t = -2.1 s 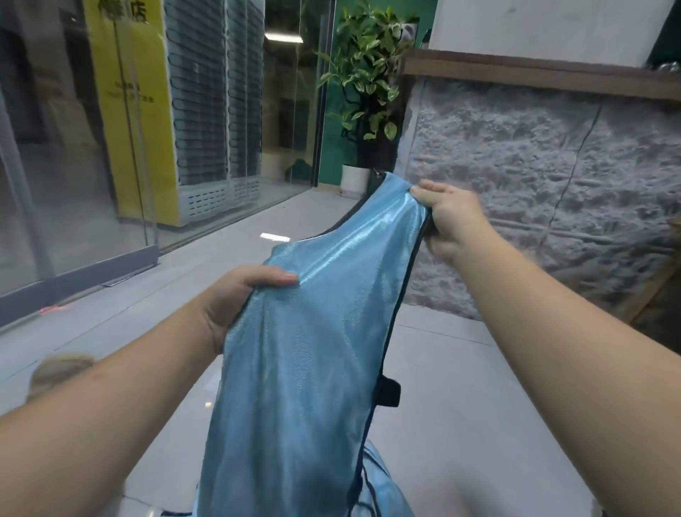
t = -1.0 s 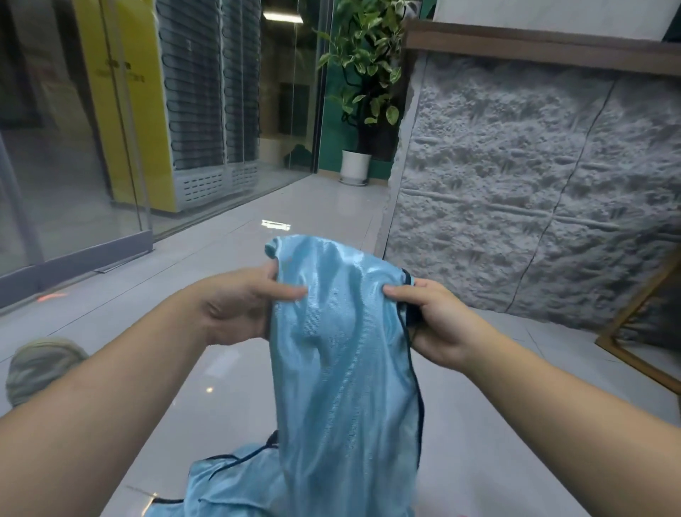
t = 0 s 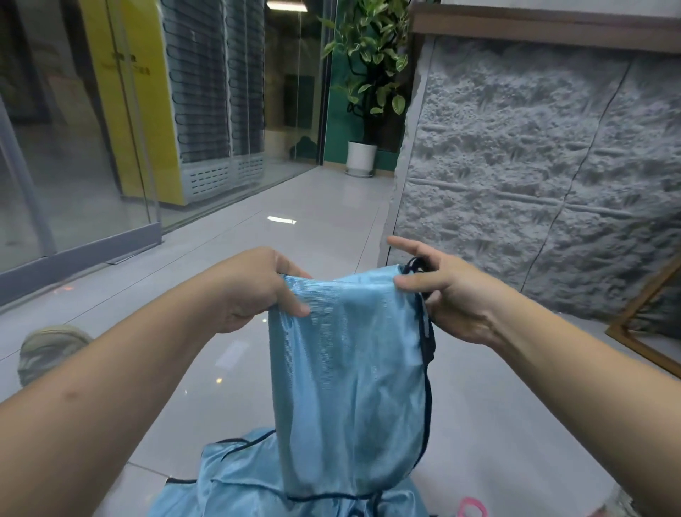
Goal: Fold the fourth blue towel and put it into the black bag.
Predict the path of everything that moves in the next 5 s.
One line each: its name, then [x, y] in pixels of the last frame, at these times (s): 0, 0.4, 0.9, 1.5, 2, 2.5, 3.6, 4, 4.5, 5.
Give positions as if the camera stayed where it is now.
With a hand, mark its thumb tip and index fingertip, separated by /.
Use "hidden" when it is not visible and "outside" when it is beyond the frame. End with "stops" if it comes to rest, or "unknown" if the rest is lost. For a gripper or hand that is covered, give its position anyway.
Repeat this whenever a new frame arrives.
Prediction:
light blue satin vest with black trim: [351, 378] [338, 355] [343, 370] [341, 342] [322, 358] [342, 340] [338, 340] [339, 339] [330, 369] [333, 383]
left hand: [298, 321]/[311, 298] [299, 296]/[287, 301] [292, 271]/[300, 281] [302, 290]/[316, 307] [286, 257]/[310, 269] [284, 270]/[307, 296] [302, 319]/[303, 274] [297, 308]/[280, 316] [287, 388]/[282, 388] [332, 339]/[342, 335]
right hand: [390, 290]/[383, 246] [398, 313]/[385, 305] [396, 280]/[393, 261] [395, 276]/[393, 269] [432, 243]/[365, 279] [378, 289]/[400, 244] [388, 328]/[374, 289] [382, 306]/[384, 309] [362, 295]/[359, 287] [344, 278]/[360, 265]

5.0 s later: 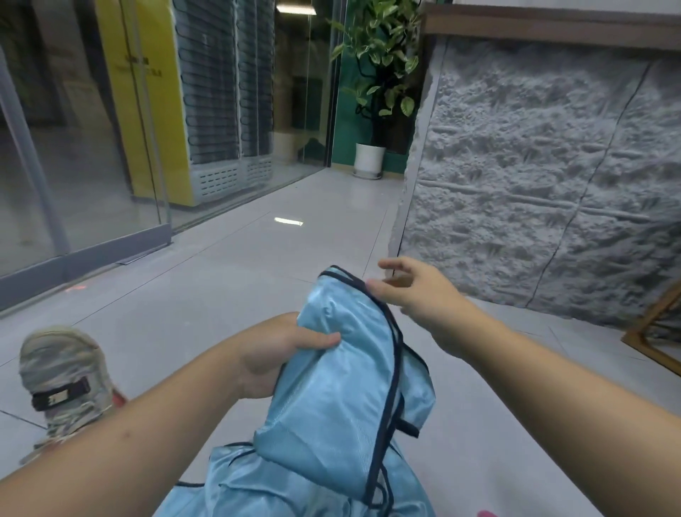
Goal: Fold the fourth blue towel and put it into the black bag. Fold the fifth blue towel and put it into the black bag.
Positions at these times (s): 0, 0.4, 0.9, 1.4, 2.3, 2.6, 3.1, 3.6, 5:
light blue satin vest with black trim: [346, 389] [324, 347] [332, 377] outside outside outside outside outside outside
light blue satin vest with black trim: [271, 490] [271, 490] [271, 490] [271, 490] [271, 490] [271, 490] [271, 490] [271, 490] [289, 490]
left hand: [345, 344]/[355, 340] [314, 311]/[327, 311] [317, 359]/[329, 356] [273, 461]/[305, 463] outside outside outside outside [329, 492]/[325, 483]
right hand: [358, 282]/[373, 268] [413, 286]/[339, 346] [350, 370]/[343, 351] outside/[366, 486] outside outside outside outside [330, 442]/[322, 436]

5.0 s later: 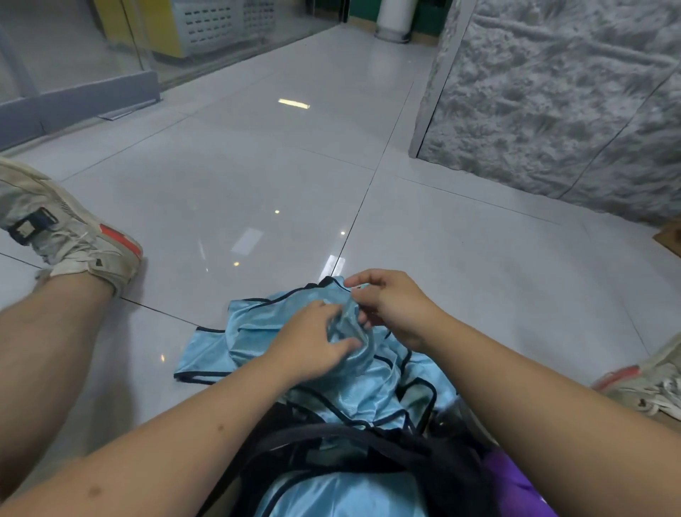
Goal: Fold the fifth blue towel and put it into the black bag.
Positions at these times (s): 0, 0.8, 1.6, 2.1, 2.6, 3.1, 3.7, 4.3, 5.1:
light blue satin vest with black trim: [314, 336] [323, 313] [339, 305] [332, 316] [323, 299] [326, 279] [333, 306] [344, 314] [349, 304]
left hand: [354, 341]/[350, 333] [259, 273]/[255, 272] [363, 321]/[360, 319] [307, 293]/[330, 295] [298, 261]/[320, 255] [298, 236]/[320, 223] [342, 261]/[357, 268] [316, 275]/[322, 280] [232, 322]/[232, 305]
right hand: [356, 297]/[348, 292] [380, 343]/[380, 343] [359, 300]/[355, 300] [363, 281]/[367, 314] [339, 354]/[334, 365] [350, 336]/[377, 344] [363, 252]/[328, 282] [371, 278]/[355, 280] [422, 240]/[412, 240]

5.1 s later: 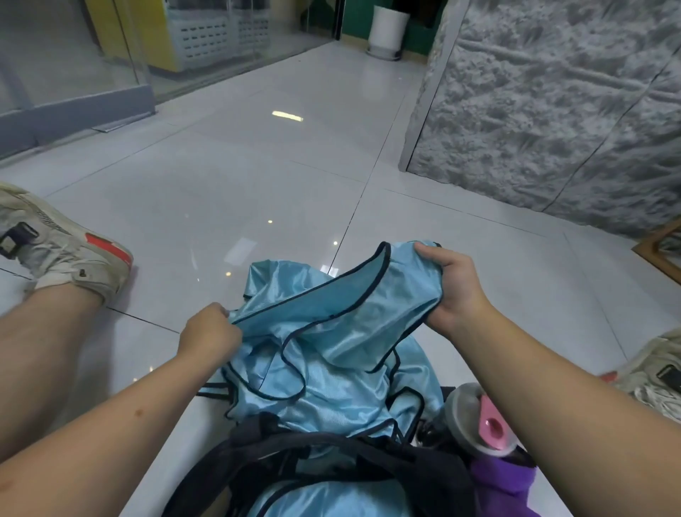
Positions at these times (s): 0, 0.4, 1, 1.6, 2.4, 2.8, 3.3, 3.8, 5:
light blue satin vest with black trim: [335, 314] [339, 312] [344, 253] [427, 178] [428, 147] [482, 163] [466, 151] [514, 148] [401, 190]
left hand: [223, 333]/[223, 316] [266, 333]/[248, 346] [258, 179]/[280, 148] outside outside outside outside [490, 91]/[561, 27] [373, 93]/[390, 97]
right hand: [407, 252]/[398, 252] [436, 230]/[421, 231] [530, 85]/[509, 77] outside outside outside outside outside [512, 24]/outside

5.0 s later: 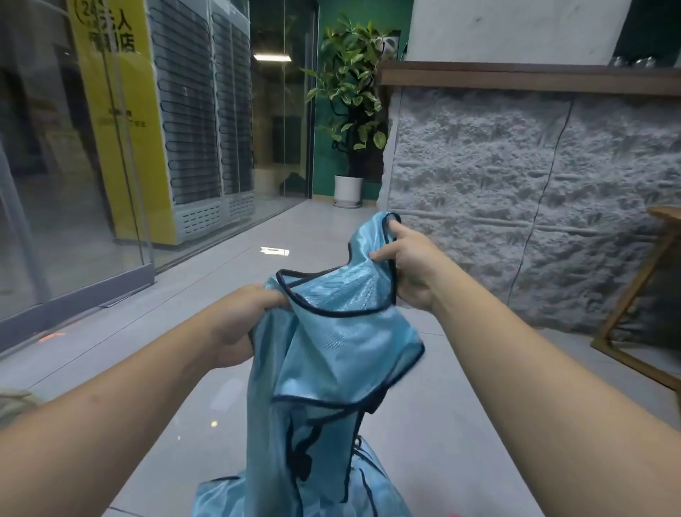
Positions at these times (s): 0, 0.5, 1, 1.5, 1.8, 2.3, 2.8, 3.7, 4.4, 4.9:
light blue satin vest with black trim: [325, 368] [287, 386] [296, 380] [311, 397] [312, 386] [299, 399] [312, 395] [325, 410] [318, 419] [328, 403]
left hand: [295, 313]/[309, 309] [295, 289]/[301, 300] [301, 312]/[311, 317] [297, 273]/[310, 296] [286, 240]/[303, 265] [262, 260]/[289, 288] [303, 321]/[311, 309] [309, 362]/[294, 346] [305, 315]/[320, 331] [295, 306]/[312, 319]
right hand: [372, 263]/[363, 228] [345, 310]/[347, 362] [388, 263]/[386, 252] [359, 308]/[345, 338] [386, 315]/[332, 355] [387, 284]/[308, 301] [343, 324]/[331, 330] [331, 329]/[368, 286] [368, 314]/[368, 315] [348, 382]/[335, 380]

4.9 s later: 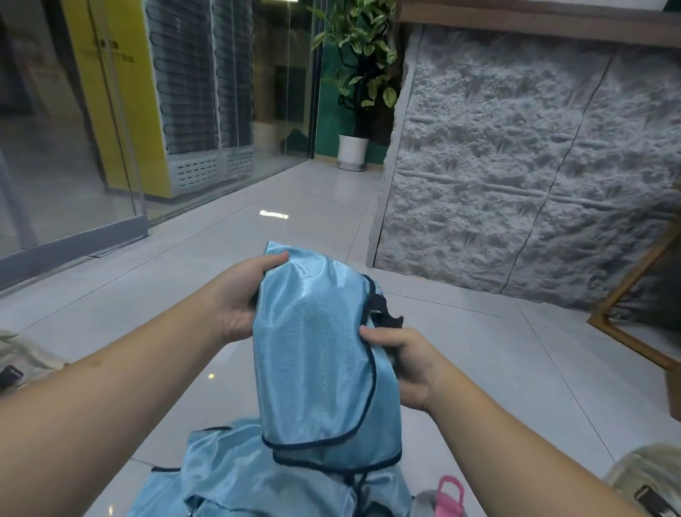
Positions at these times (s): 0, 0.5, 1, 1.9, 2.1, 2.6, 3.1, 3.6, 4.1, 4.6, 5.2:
light blue satin vest with black trim: [325, 362] [329, 372] [312, 370] [321, 350] [329, 354] [319, 461] outside outside outside outside outside
left hand: [293, 259]/[311, 275] [315, 325]/[323, 321] [313, 312]/[320, 316] [301, 328]/[302, 295] [299, 335]/[302, 300] [285, 459]/[291, 406] outside outside outside outside outside
right hand: [348, 342]/[333, 340] [351, 323]/[337, 325] [341, 327]/[329, 327] [359, 330]/[357, 317] [364, 317]/[357, 318] [362, 454]/[350, 437] outside outside outside outside outside

